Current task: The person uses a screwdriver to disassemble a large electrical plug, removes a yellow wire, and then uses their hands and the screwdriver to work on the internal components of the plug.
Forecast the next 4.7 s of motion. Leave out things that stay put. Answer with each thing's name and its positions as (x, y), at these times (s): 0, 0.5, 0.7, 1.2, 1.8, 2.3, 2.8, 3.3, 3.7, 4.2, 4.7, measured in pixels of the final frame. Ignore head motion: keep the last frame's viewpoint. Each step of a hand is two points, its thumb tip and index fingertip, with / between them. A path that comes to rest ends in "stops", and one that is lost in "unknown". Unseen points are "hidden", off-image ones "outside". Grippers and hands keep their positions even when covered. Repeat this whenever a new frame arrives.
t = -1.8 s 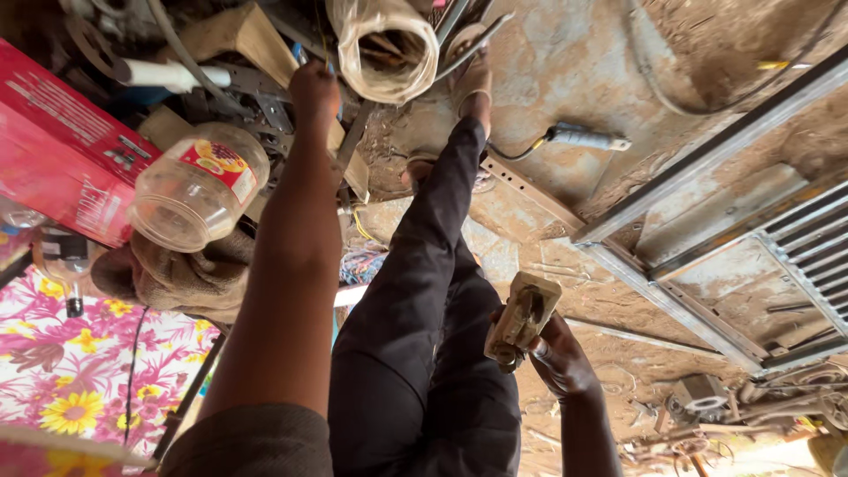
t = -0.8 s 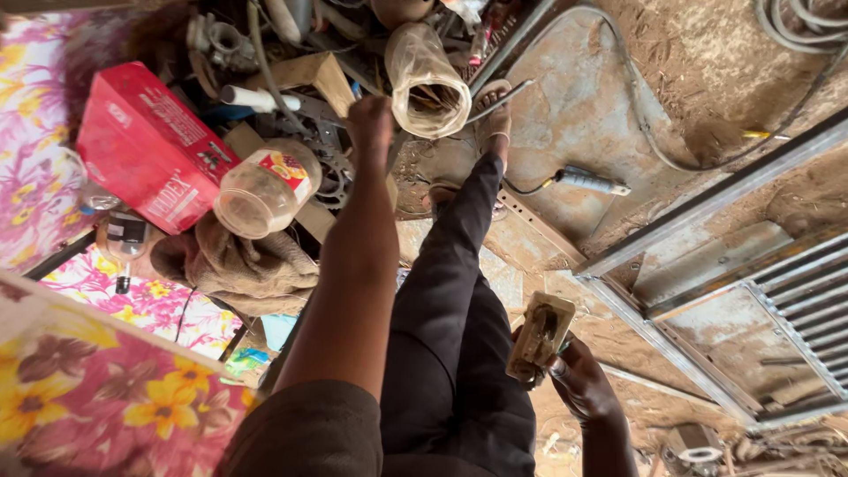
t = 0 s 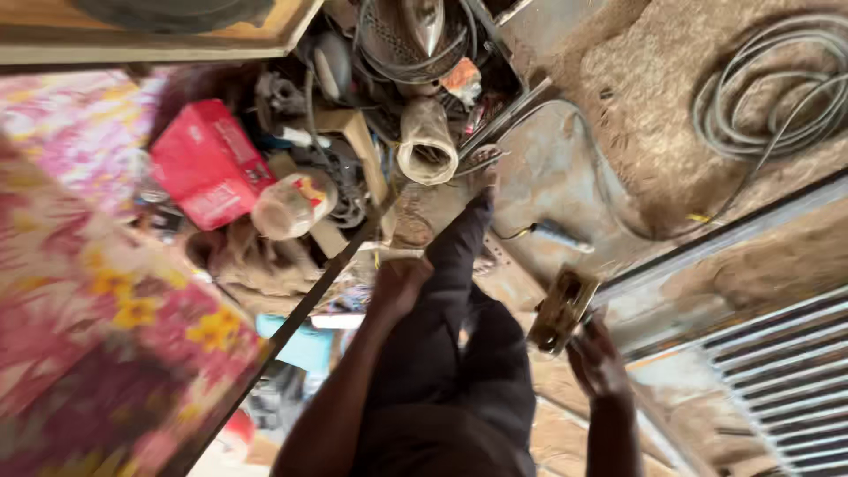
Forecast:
large beige electrical plug: (563, 310) (607, 448) outside outside outside outside outside outside outside outside outside
yellow wire: hidden (505, 334) (513, 424) outside outside outside outside outside outside outside outside
small green-handled screwdriver: (588, 319) hidden hidden hidden outside outside outside outside outside outside outside
left hand: (428, 263)/(415, 270) (498, 427)/(463, 432) outside outside (644, 466)/(701, 398) outside outside outside outside outside outside
right hand: (573, 318)/(565, 289) (618, 444)/(599, 389) outside/(627, 431) outside outside outside outside outside outside outside outside

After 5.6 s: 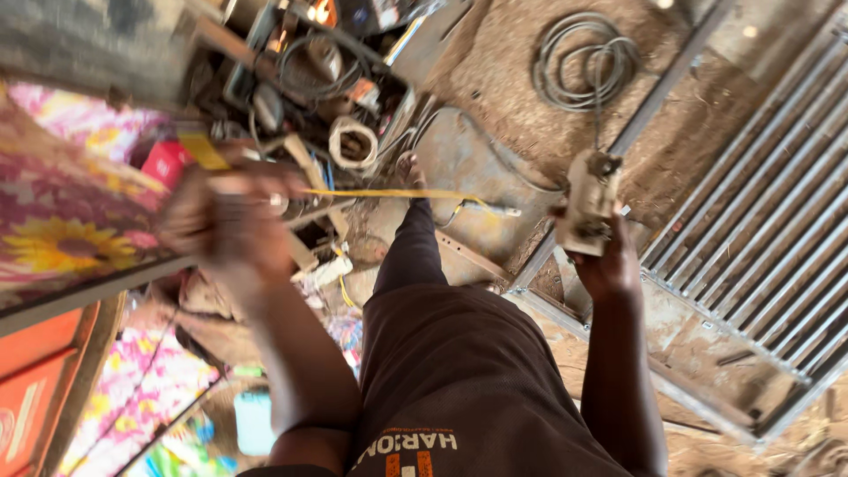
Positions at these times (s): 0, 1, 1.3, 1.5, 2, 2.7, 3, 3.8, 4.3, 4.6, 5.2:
large beige electrical plug: (588, 201) (347, 83) (316, 73) stops
yellow wire: (398, 193) (413, 218) (414, 205) (411, 200) (406, 192) (475, 146) (486, 209) (488, 352) (381, 429) (364, 398) (365, 442)
small green-handled screwdriver: hidden hidden hidden hidden (336, 57) (353, 66) stops
left hand: (240, 183)/(241, 158) (330, 232)/(334, 233) (334, 215)/(340, 217) (335, 208)/(341, 211) (334, 198)/(340, 201) (399, 229)/(400, 233) (434, 279)/(425, 285) (476, 366)/(475, 360) (360, 410)/(382, 403) (359, 425)/(363, 406) (374, 402)/(365, 389)
right hand: (620, 210)/(582, 191) (353, 100)/(359, 101) (327, 97)/(325, 71) (324, 95)/(324, 72) (349, 82)/(341, 68) (410, 215)/(407, 212) (453, 281)/(451, 269) (513, 338)/(505, 334) (394, 410)/(396, 396) (376, 393)/(376, 377) (428, 394)/(434, 388)

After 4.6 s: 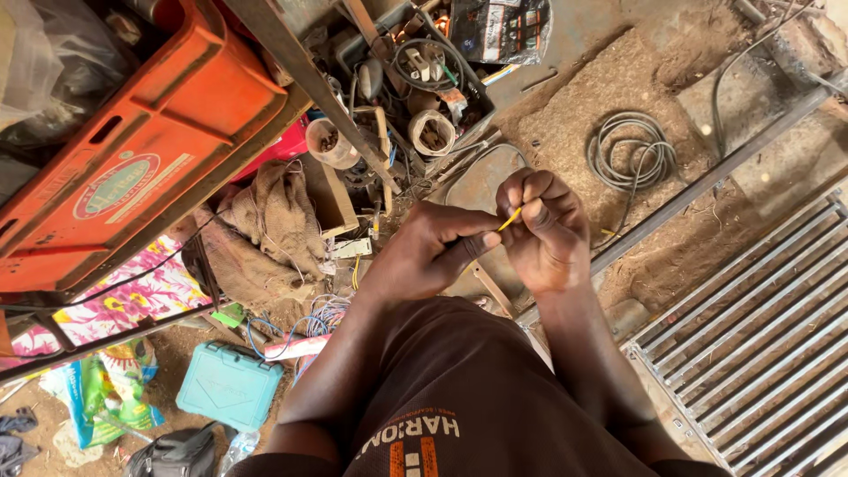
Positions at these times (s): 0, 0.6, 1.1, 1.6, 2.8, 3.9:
yellow wire: (510, 220) (491, 264) (503, 204) (470, 175) (366, 176) (471, 254)
left hand: (496, 242)/(503, 229) (508, 234)/(505, 221) (496, 211)/(498, 205) (457, 182)/(459, 182) (455, 262)/(459, 259) (461, 258)/(461, 250)
right hand: (530, 211)/(525, 207) (574, 223)/(580, 220) (648, 196)/(665, 191) (656, 208)/(680, 198) (511, 271)/(510, 261) (483, 261)/(494, 266)

